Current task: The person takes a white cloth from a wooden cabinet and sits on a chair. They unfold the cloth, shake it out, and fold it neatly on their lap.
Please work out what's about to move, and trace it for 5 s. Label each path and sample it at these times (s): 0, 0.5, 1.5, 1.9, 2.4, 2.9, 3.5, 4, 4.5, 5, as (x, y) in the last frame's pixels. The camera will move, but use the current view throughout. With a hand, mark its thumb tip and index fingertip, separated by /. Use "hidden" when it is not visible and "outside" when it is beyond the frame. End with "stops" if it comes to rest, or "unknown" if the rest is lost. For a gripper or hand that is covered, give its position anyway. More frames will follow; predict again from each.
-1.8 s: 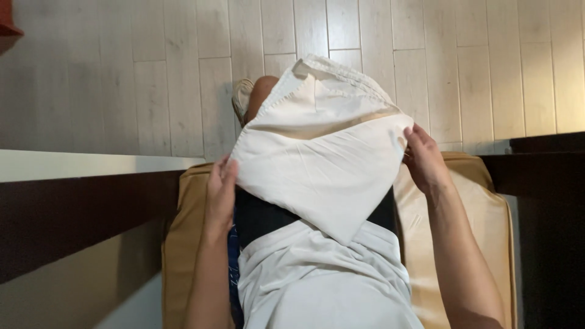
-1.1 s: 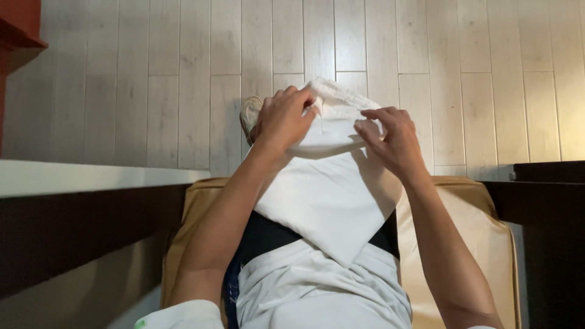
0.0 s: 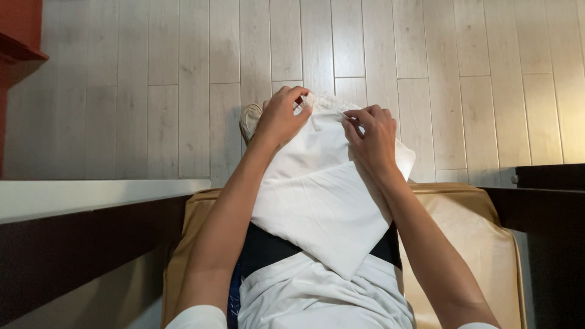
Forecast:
left hand: (309, 112)/(309, 100) (311, 112)/(313, 109) (315, 111)/(317, 95) (309, 133)/(295, 96) (271, 162)/(265, 134) (256, 169)/(261, 162) (254, 186)/(251, 167) (258, 200)/(251, 188) (248, 179)/(246, 175) (244, 169)/(238, 166)
right hand: (344, 122)/(345, 115) (346, 124)/(347, 117) (333, 126)/(344, 104) (345, 89)/(343, 96) (365, 130)/(356, 112) (390, 136)/(379, 129) (395, 139)/(382, 129) (409, 156)/(395, 142) (402, 131)/(397, 131) (396, 121)/(399, 148)

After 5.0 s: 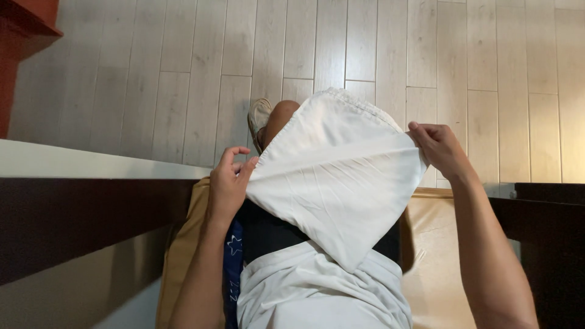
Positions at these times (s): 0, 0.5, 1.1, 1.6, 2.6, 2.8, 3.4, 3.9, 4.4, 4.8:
white cloth: (336, 175) (334, 174) (336, 170) (335, 170) (325, 162) (323, 165) (319, 166) (318, 168) (324, 171) (324, 171)
left hand: (254, 159)/(248, 156) (252, 154)/(243, 151) (305, 171)/(302, 153) (289, 171)/(272, 143) (234, 132)/(221, 133) (236, 141)/(223, 141) (310, 252)/(283, 224) (317, 263)/(317, 241) (272, 146)/(261, 142) (259, 140)/(256, 142)
right hand: (408, 124)/(408, 151) (405, 126)/(410, 154) (325, 180)/(324, 154) (379, 145)/(379, 121) (424, 154)/(426, 150) (411, 163)/(411, 157) (371, 139)/(376, 125) (359, 140)/(360, 136) (368, 142)/(367, 138) (382, 134)/(384, 137)

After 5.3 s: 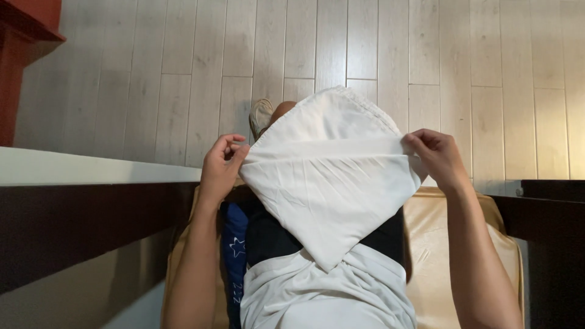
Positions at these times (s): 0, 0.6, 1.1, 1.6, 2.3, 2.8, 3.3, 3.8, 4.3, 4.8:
left hand: (249, 147)/(245, 142) (242, 140)/(238, 142) (242, 137)/(239, 135) (288, 159)/(279, 146) (279, 173)/(269, 147) (295, 184)/(277, 150) (308, 111)/(297, 97) (328, 97)/(330, 70) (330, 98)/(330, 69) (328, 95)/(318, 81)
right hand: (406, 136)/(401, 145) (410, 137)/(406, 151) (396, 135)/(398, 138) (384, 143)/(382, 134) (382, 156)/(384, 127) (388, 155)/(394, 128) (361, 125)/(369, 109) (355, 114)/(362, 102) stops

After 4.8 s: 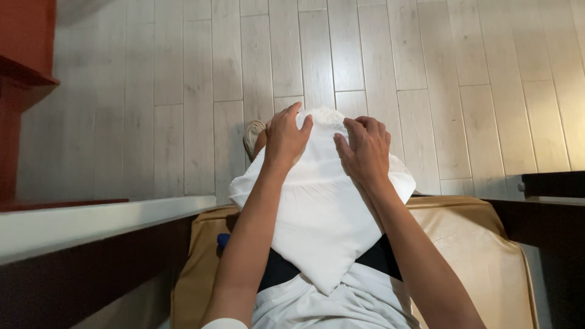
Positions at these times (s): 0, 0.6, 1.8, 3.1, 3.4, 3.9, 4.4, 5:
left hand: (311, 118)/(300, 105) (312, 126)/(312, 106) (280, 146)/(278, 127) (267, 163)/(269, 161) (270, 146)/(271, 152) (270, 146)/(265, 159) (281, 156)/(271, 148) (293, 157)/(287, 143)
right hand: (338, 135)/(345, 123) (337, 138)/(345, 124) (356, 128)/(355, 121) (385, 154)/(380, 148) (383, 136)/(380, 142) (385, 136)/(388, 155) (367, 150)/(371, 147) (353, 155)/(346, 133)

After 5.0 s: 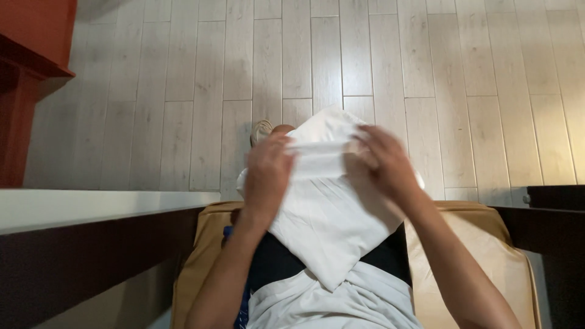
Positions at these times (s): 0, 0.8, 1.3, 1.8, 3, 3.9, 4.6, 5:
white cloth: (330, 192) (329, 190) (325, 187) (328, 191) (328, 206) stops
left hand: (299, 154)/(294, 141) (241, 180)/(247, 176) (240, 176)/(233, 177) (256, 160)/(241, 152) (321, 122)/(315, 119) (315, 129)/(321, 128) (317, 134)/(329, 122) (317, 139)/(323, 125)
right hand: (358, 157)/(353, 134) (399, 158)/(392, 154) (403, 162)/(402, 170) (397, 155)/(405, 148) (351, 129)/(348, 123) (350, 127)/(357, 123) (353, 135)/(342, 134) (348, 142)/(339, 127)

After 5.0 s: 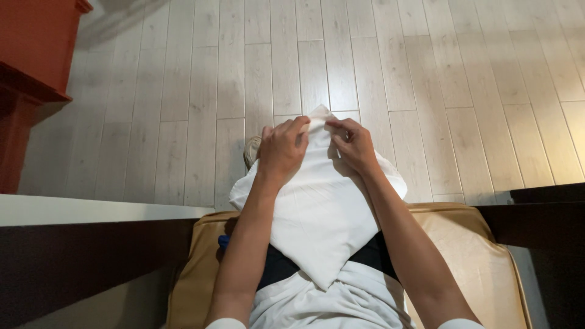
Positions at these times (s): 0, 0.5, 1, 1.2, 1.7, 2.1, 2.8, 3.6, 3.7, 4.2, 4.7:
white cloth: (319, 198) (320, 199) (322, 199) (322, 200) (321, 199) (319, 198) (323, 193) (320, 193) (321, 193) (319, 188) (316, 183)
left hand: (306, 134)/(311, 121) (298, 131)/(305, 128) (299, 138)/(304, 131) (300, 144)/(301, 133) (295, 133)/(296, 137) (293, 134)/(290, 142) (298, 152)/(293, 137) (230, 186)/(240, 185) (239, 189)/(244, 189) (235, 182)/(230, 172) (238, 202)/(247, 193)
right hand: (334, 137)/(325, 123) (337, 133)/(326, 128) (344, 138)/(334, 128) (336, 145)/(336, 134) (342, 133)/(341, 131) (342, 134)/(343, 135) (345, 152)/(341, 131) (409, 179)/(394, 197) (399, 183)/(395, 203) (405, 164)/(400, 166) (396, 166)/(381, 170)

